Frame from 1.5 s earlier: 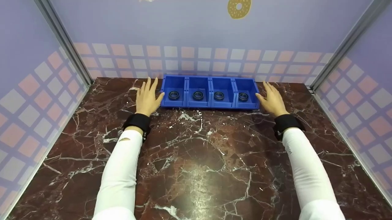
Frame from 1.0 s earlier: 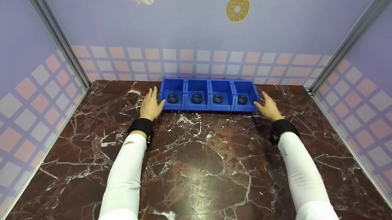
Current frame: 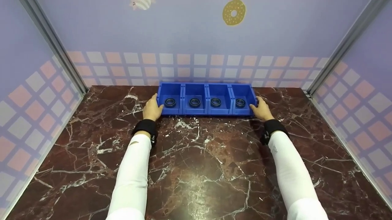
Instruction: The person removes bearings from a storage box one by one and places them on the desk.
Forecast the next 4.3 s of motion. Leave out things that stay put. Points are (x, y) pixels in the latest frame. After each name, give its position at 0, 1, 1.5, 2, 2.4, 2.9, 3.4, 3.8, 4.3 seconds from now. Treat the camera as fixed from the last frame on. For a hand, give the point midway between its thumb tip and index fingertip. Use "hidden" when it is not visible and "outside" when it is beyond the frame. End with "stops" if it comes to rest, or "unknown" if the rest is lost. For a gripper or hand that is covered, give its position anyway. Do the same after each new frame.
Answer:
blue four-compartment storage box: (206, 100) (206, 100) (206, 101) (205, 103) (205, 104) (205, 106) (205, 108) (205, 110) (205, 113)
black and silver ball bearing: (240, 103) (240, 103) (240, 104) (239, 107) (239, 108) (240, 110) (241, 112) (240, 114) (241, 117)
left hand: (157, 97) (157, 98) (157, 99) (155, 102) (155, 103) (155, 105) (154, 108) (154, 110) (153, 112)
right hand: (251, 98) (252, 99) (252, 100) (252, 103) (252, 104) (253, 106) (253, 109) (254, 111) (255, 114)

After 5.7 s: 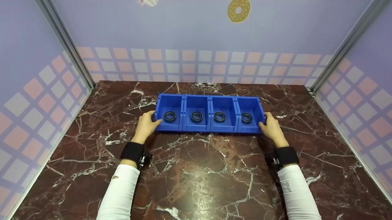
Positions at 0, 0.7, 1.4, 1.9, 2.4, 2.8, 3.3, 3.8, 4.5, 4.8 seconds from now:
right hand: (260, 116) (260, 119) (261, 120) (260, 120) (260, 120) (261, 117) (258, 115) (253, 113) (246, 117) (244, 118)

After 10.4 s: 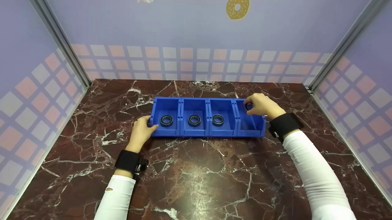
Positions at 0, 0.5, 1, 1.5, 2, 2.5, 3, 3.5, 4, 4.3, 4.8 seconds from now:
black and silver ball bearing: (249, 106) (252, 106) (254, 106) (255, 109) (256, 114) (257, 121) (258, 129) (257, 140) (257, 148) (256, 153) (256, 161)
right hand: (243, 106) (246, 106) (247, 107) (248, 110) (249, 114) (250, 121) (251, 129) (250, 139) (250, 149) (250, 153) (249, 162)

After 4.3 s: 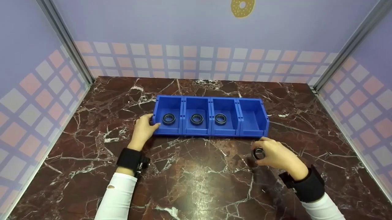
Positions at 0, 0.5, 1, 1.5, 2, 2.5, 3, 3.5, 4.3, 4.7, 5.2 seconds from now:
black and silver ball bearing: (259, 153) (259, 161) (258, 166) (258, 169) stops
right hand: (253, 153) (252, 162) (252, 168) (252, 171) (251, 171) (251, 170) (250, 170) (250, 168) (250, 158) (249, 153) (249, 146)

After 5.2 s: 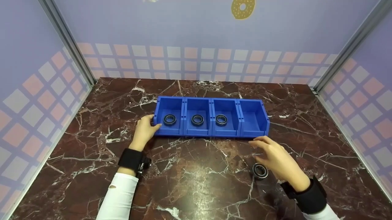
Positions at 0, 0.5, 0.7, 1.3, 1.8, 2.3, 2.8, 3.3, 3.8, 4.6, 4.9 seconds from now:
right hand: (249, 147) (250, 139) (249, 136) (245, 128) (242, 121) (237, 114) (230, 109) (225, 107) (222, 108) (217, 113) (217, 114)

